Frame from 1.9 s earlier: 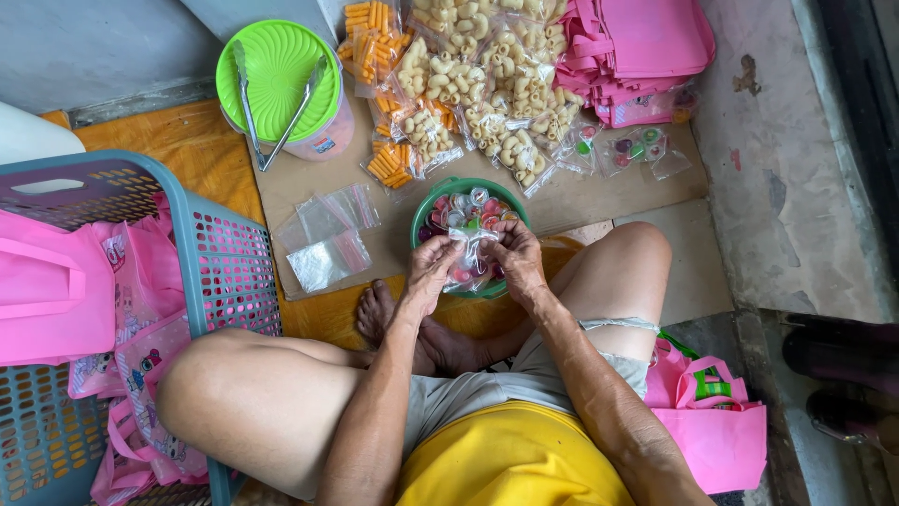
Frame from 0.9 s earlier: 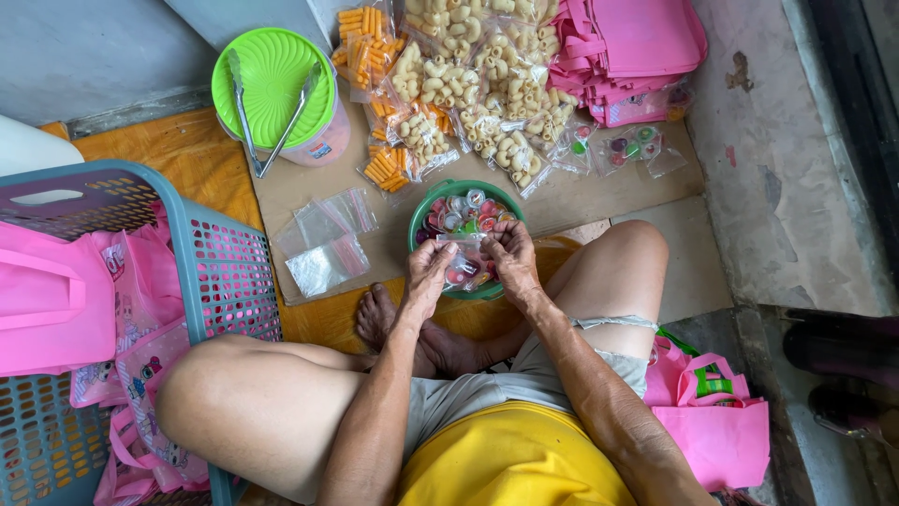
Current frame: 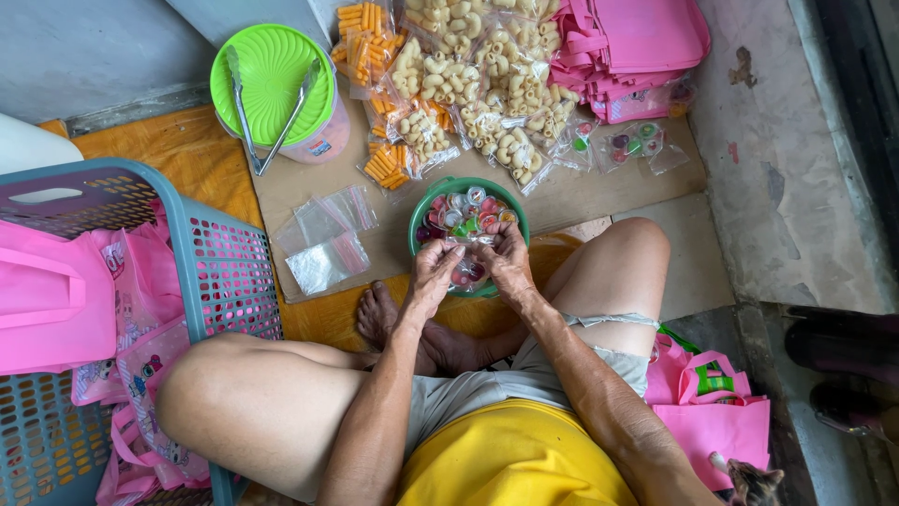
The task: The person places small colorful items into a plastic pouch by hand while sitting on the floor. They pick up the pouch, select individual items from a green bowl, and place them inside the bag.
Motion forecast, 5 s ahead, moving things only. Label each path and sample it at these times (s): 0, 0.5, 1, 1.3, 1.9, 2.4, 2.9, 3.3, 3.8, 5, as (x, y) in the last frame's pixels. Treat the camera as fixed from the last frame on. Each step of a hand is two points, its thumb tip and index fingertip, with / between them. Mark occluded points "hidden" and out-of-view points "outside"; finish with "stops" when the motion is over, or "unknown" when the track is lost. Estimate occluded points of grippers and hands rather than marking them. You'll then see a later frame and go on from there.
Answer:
clear plastic pouch of jelly cups: (469, 261) (471, 261) (471, 265) (465, 261) (550, 230) (686, 168) stops
clear plastic zip pouch: hidden hidden hidden hidden hidden hidden (317, 265) (318, 266) (426, 205) (452, 258)
left hand: (468, 241)/(465, 254) (467, 246)/(462, 248) (457, 251)/(442, 237) (447, 248)/(434, 239) (410, 244)/(400, 241) (356, 258)/(345, 260) (348, 252)/(338, 256) (322, 270)/(323, 269) (436, 231)/(436, 229) (447, 261)/(443, 254)
right hand: (472, 245)/(486, 230) (479, 243)/(492, 231) (477, 246)/(493, 235) (485, 244)/(499, 234) (570, 210)/(578, 202) (478, 266)/(485, 248) (475, 271)/(479, 254) (475, 271)/(479, 254) (451, 232)/(448, 238) (464, 264)/(462, 261)

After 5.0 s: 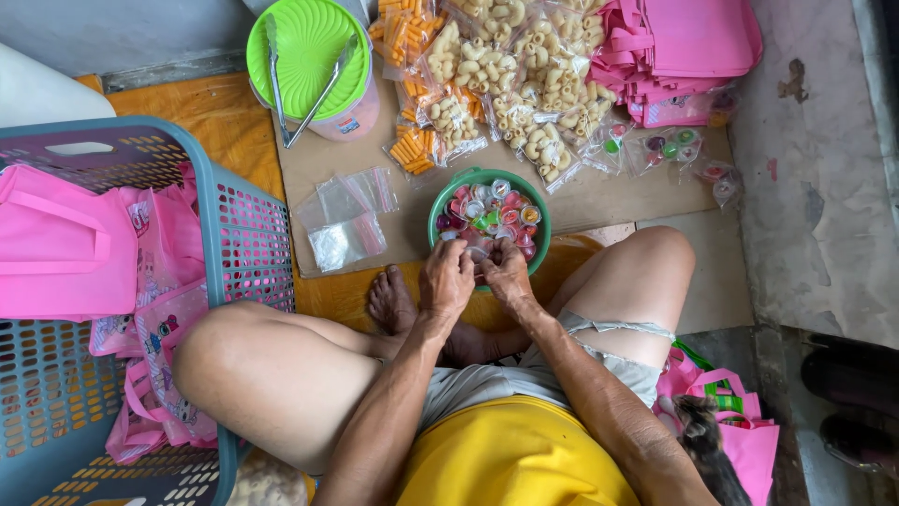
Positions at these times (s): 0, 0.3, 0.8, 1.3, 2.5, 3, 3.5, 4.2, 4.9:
clear plastic zip pouch: (471, 250) (459, 248) (432, 243) (424, 241) (444, 244) (440, 246) (429, 244) (432, 245) (425, 239)
green jelly cup: (480, 224) (480, 224) (481, 234) (482, 246) (470, 251) (447, 241) (440, 239) (442, 239) (431, 235)
red jelly cup: hidden hidden hidden hidden hidden hidden hidden (495, 239) (453, 245)
left hand: (466, 252)/(463, 245) (455, 235)/(469, 259) (433, 229)/(426, 231) (438, 231)/(426, 233) (481, 239)/(458, 231) (461, 237)/(450, 236) (435, 228)/(442, 232) stops
right hand: (482, 257)/(480, 254) (482, 247)/(474, 241) (485, 238)/(478, 222) (477, 254)/(487, 237) (471, 254)/(477, 242) (473, 253)/(471, 247) (501, 227)/(500, 220) (479, 250)/(487, 233) (445, 254)/(448, 241)

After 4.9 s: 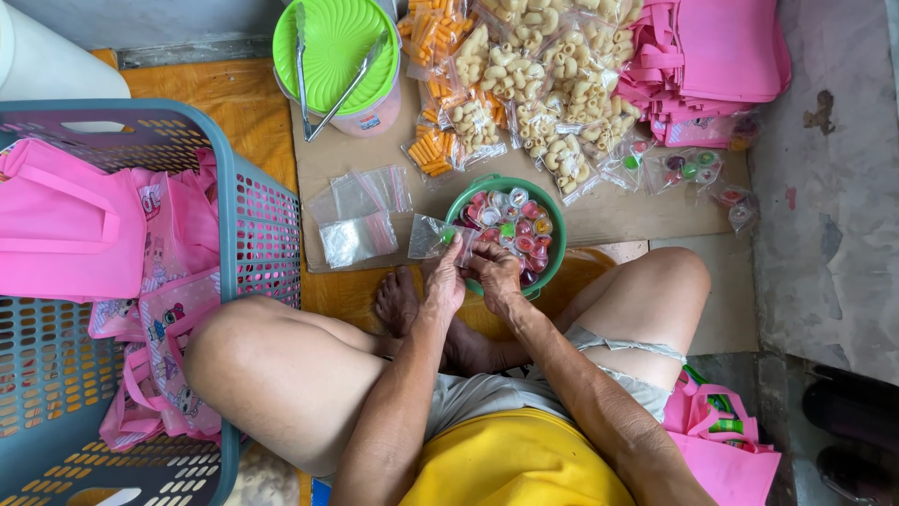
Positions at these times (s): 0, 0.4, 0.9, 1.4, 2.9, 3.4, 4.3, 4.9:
clear plastic zip pouch: (442, 240) (431, 239) (427, 242) (425, 246) (464, 250) (470, 251) (471, 251) (492, 257)
green jelly cup: (447, 236) (433, 232) (429, 234) (429, 238) (466, 241) (465, 243) (462, 239) (473, 257)
red jelly cup: (471, 249) (454, 245) (443, 247) (441, 250) hidden hidden (476, 256) (484, 267)
dark purple jelly cup: hidden hidden (470, 218) (473, 221) (499, 255) (481, 258) (487, 260) (502, 267)
left hand: (452, 235)/(457, 237) (448, 233)/(448, 233) (422, 226)/(431, 229) (422, 230)/(429, 232) (472, 237)/(470, 237) (473, 241)/(467, 238) (477, 244)/(469, 236) (480, 240)/(466, 239)
right hand: (462, 257)/(466, 244) (464, 255)/(453, 242) (499, 233)/(493, 229) (483, 245)/(475, 228) (486, 264)/(499, 253) (495, 264)/(493, 254) (504, 266)/(492, 260) (514, 248)/(526, 241)

